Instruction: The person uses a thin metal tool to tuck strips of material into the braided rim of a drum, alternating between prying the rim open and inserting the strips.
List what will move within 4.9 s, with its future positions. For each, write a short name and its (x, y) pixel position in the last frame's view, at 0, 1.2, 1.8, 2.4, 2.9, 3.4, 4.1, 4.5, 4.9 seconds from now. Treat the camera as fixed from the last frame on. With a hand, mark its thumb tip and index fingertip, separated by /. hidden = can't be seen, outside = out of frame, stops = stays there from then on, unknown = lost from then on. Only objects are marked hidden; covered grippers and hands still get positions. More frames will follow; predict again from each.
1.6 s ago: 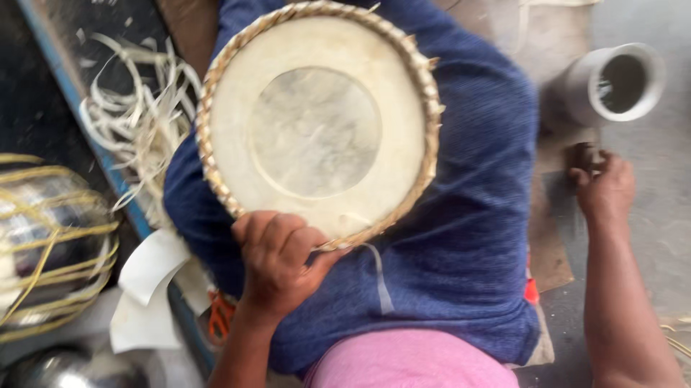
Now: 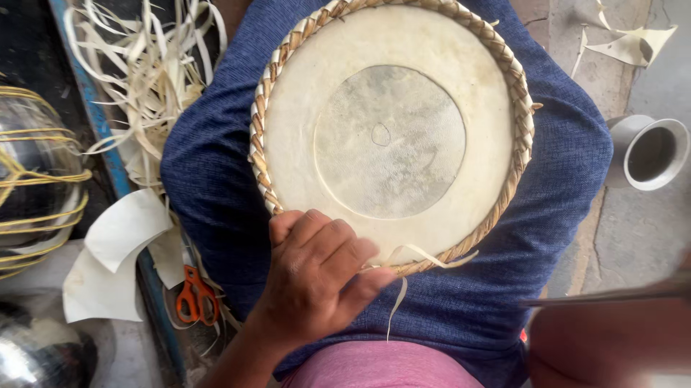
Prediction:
wooden-handled metal awl: (626, 299) (309, 134) (390, 219) (399, 265) (450, 225) (431, 225) stops
thin rawhide strip: (403, 282) (403, 282) (403, 282) (403, 282) (403, 282) (379, 297) (375, 295) (373, 276) (389, 288)
drum with braided rim: (391, 138) (362, 125) (397, 126) (406, 167) (419, 148) stops
left hand: (393, 272)/(371, 256) (337, 230)/(343, 205) (344, 230)/(340, 217) (323, 259)/(332, 236) (350, 291)/(344, 276) (393, 285)/(388, 282) (386, 268)/(378, 279) (374, 293)/(382, 296) (411, 301)/(411, 272)
right hand: (636, 222)/outside (358, 147)/(355, 159) (288, 106)/(295, 141) (345, 140)/(346, 162) (429, 227)/(515, 154) (378, 338)/(374, 343) (376, 317)/(373, 319) (402, 305)/(401, 303) (424, 306)/(423, 294)

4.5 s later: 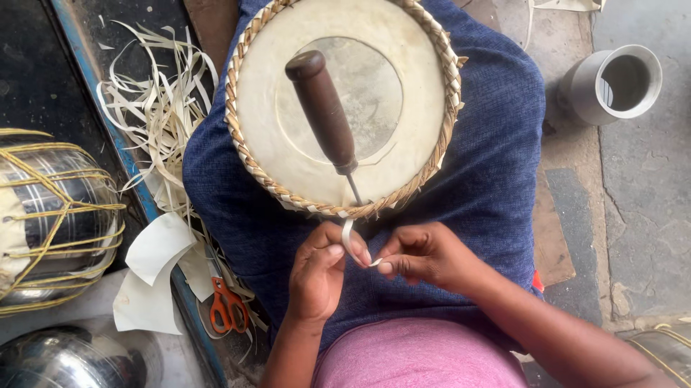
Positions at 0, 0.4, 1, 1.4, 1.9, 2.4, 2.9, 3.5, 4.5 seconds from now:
wooden-handled metal awl: (325, 116) (325, 116) (325, 116) (325, 116) (325, 116) (314, 104) (298, 105) (591, 78) (546, 175)
thin rawhide strip: (351, 244) (363, 247) (364, 230) (367, 227) (367, 227) (365, 230) (364, 229) (364, 229) (410, 174)
left hand: (344, 245)/(352, 248) (383, 253)/(381, 231) (358, 221)/(353, 221) (366, 218)/(359, 219) (367, 214)/(360, 214) (368, 218)/(359, 225) (355, 212)/(338, 198) (357, 212)/(341, 211) (377, 226)/(356, 200)
right hand: (382, 265)/(382, 266) (387, 248)/(383, 233) (402, 226)/(405, 216) (393, 222)/(391, 208) (391, 220)/(392, 216) (306, 107)/(310, 29) (303, 131)/(330, 50) (567, 109)/(602, 79) (388, 193)/(400, 182)

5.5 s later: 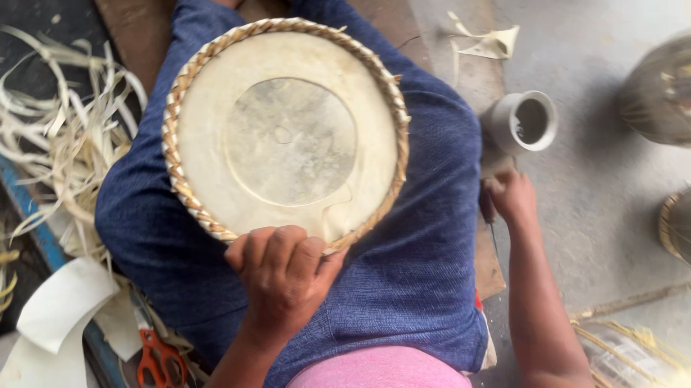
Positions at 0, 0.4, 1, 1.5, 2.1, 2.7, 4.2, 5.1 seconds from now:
wooden-handled metal awl: (488, 205) (552, 155) (402, 208) (445, 284) (455, 332) (447, 330) (432, 295) (443, 320)
drum with braided rim: (286, 138) (280, 145) (271, 144) (270, 145) (257, 137) (254, 130) stops
left hand: (344, 253)/(322, 249) (336, 266)/(315, 253) (325, 258)/(311, 254) (325, 254)/(312, 247) (327, 245)/(320, 239) (325, 243)/(319, 235) (325, 236)/(317, 234) (324, 235)/(317, 233)
right hand: (484, 181)/(496, 176) (543, 164)/(552, 151) (387, 233)/(403, 216) (497, 302)/(476, 274) (452, 361)/(433, 299) (435, 356)/(434, 306) (416, 331)/(409, 284) (444, 336)/(433, 295)

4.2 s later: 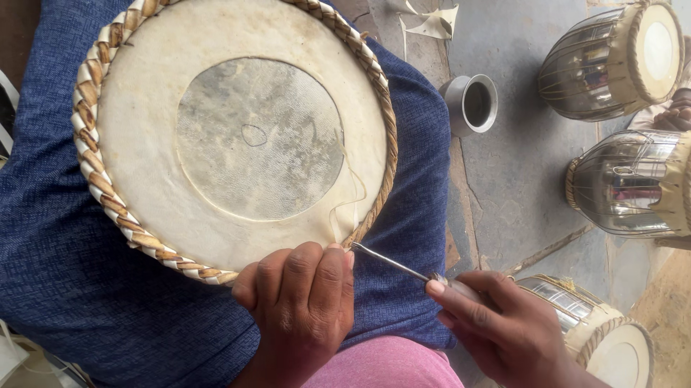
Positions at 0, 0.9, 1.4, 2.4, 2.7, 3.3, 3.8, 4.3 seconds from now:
wooden-handled metal awl: (453, 291) (452, 307) (453, 287) (400, 300) (384, 286) (418, 304) (441, 321) (376, 291)
thin rawhide strip: (348, 205) (348, 205) (348, 205) (348, 205) (348, 205) (365, 244) (371, 248) (350, 236)
drum with braided rim: (238, 136) (243, 135) (242, 137) (257, 137) (267, 115) (272, 128) (284, 129) (276, 123)
left hand: (351, 254)/(342, 254) (352, 254)/(343, 252) (351, 256)/(344, 255) (356, 259)/(346, 253) (356, 231)/(338, 207) (375, 270)/(366, 266) (380, 265)/(372, 272) (342, 246)/(332, 249)
right hand: (445, 330)/(436, 286) (463, 325)/(443, 286) (459, 318)/(441, 275) (420, 314)/(385, 277) (402, 289)/(360, 269) (386, 268)/(381, 268) (392, 276)/(391, 265) (375, 310)/(348, 283)

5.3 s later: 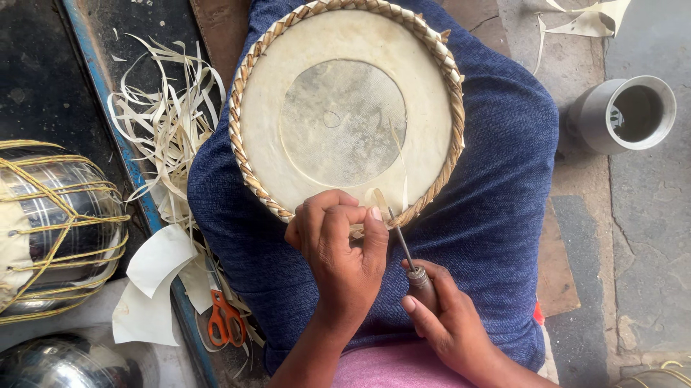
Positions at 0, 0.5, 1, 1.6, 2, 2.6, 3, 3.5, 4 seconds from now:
wooden-handled metal awl: (421, 287) (423, 286) (428, 282) (562, 205) (555, 164) stops
thin rawhide strip: (380, 203) (385, 201) (388, 205) (383, 225) (383, 225) (392, 237) (384, 241) (397, 252) (388, 255)
drum with braided rim: (347, 119) (351, 118) (346, 119) (338, 128) (349, 130) (348, 125) (346, 127) (351, 131) (353, 135)
left hand: (379, 214)/(368, 216) (384, 217)/(372, 218) (397, 220)/(388, 224) (367, 240)/(362, 234) (372, 255)/(377, 234) (374, 244)/(368, 220) (372, 248)/(367, 230) (378, 248)/(368, 229) (380, 237)/(366, 229)
right hand: (404, 301)/(407, 261) (404, 301)/(407, 262) (412, 300)/(409, 252) (554, 218)/(555, 196) (469, 253)/(465, 230) (421, 254)/(425, 252) (399, 258)/(406, 261) (414, 262)/(405, 271) (398, 279)/(405, 279)

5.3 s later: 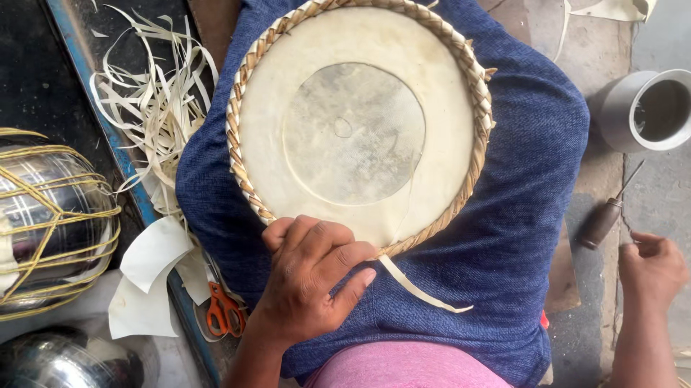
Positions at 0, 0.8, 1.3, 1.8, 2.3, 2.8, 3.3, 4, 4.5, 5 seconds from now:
wooden-handled metal awl: (605, 218) (579, 234) (646, 234) (561, 266) (580, 245) (556, 249) (545, 250) (554, 286) (505, 297) (406, 296)
drum with braided rim: (358, 128) (350, 132) (345, 131) (342, 134) (346, 132) (342, 134) (344, 132) (352, 136) (346, 131) (345, 128)
left hand: (372, 274)/(371, 257) (367, 259)/(368, 236) (354, 256)/(363, 220) (375, 253)/(374, 245) (374, 255)/(373, 249) (370, 254)/(369, 246) (377, 250)/(374, 247) (382, 259)/(383, 249) (382, 254)/(378, 245) (392, 256)/(382, 227)
right hand: (625, 246)/(636, 244) (643, 241)/(641, 240) outside (530, 273)/(581, 236) (455, 256)/(482, 207) (469, 257)/(475, 200) (569, 300)/(506, 258) (631, 335)/(556, 271) (555, 362)/(527, 314) (425, 310)/(421, 267)

